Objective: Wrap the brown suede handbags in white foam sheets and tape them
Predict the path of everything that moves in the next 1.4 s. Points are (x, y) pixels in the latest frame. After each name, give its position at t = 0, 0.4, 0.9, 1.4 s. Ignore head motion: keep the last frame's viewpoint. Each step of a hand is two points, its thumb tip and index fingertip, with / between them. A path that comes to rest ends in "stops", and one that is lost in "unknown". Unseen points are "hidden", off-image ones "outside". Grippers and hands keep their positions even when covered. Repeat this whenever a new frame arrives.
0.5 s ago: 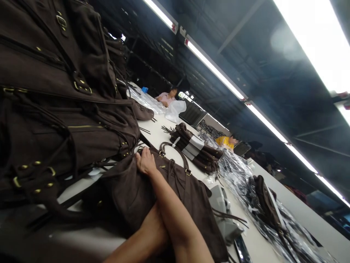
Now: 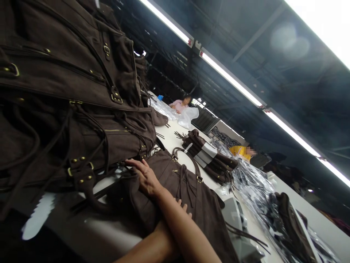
brown suede handbag: (178, 201) (174, 198) (167, 196) (169, 192)
right hand: (134, 168)/(125, 162) (118, 169)/(115, 184) (102, 178)/(106, 177) (157, 200)/(158, 197)

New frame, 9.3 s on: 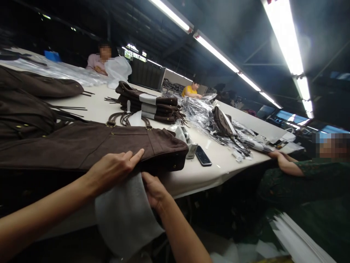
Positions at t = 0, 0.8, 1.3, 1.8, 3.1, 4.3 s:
brown suede handbag: (101, 148) (97, 158) (95, 157) (93, 154) (107, 150) (110, 153)
white foam sheet: hidden (109, 239) (96, 223) (124, 161) (122, 163) (126, 161)
left hand: (125, 162)/(142, 152) (113, 186)/(137, 167) (91, 189)/(118, 176) (96, 158)/(105, 162) (134, 154)/(138, 141) (136, 154)/(141, 147)

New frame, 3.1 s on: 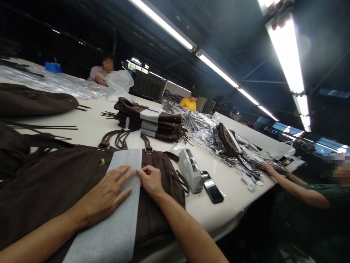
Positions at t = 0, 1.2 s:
white foam sheet: (112, 212) (119, 204)
left hand: (130, 194)/(135, 174) (131, 193)/(139, 181)
right hand: (139, 169)/(141, 175) (169, 168)/(170, 170)

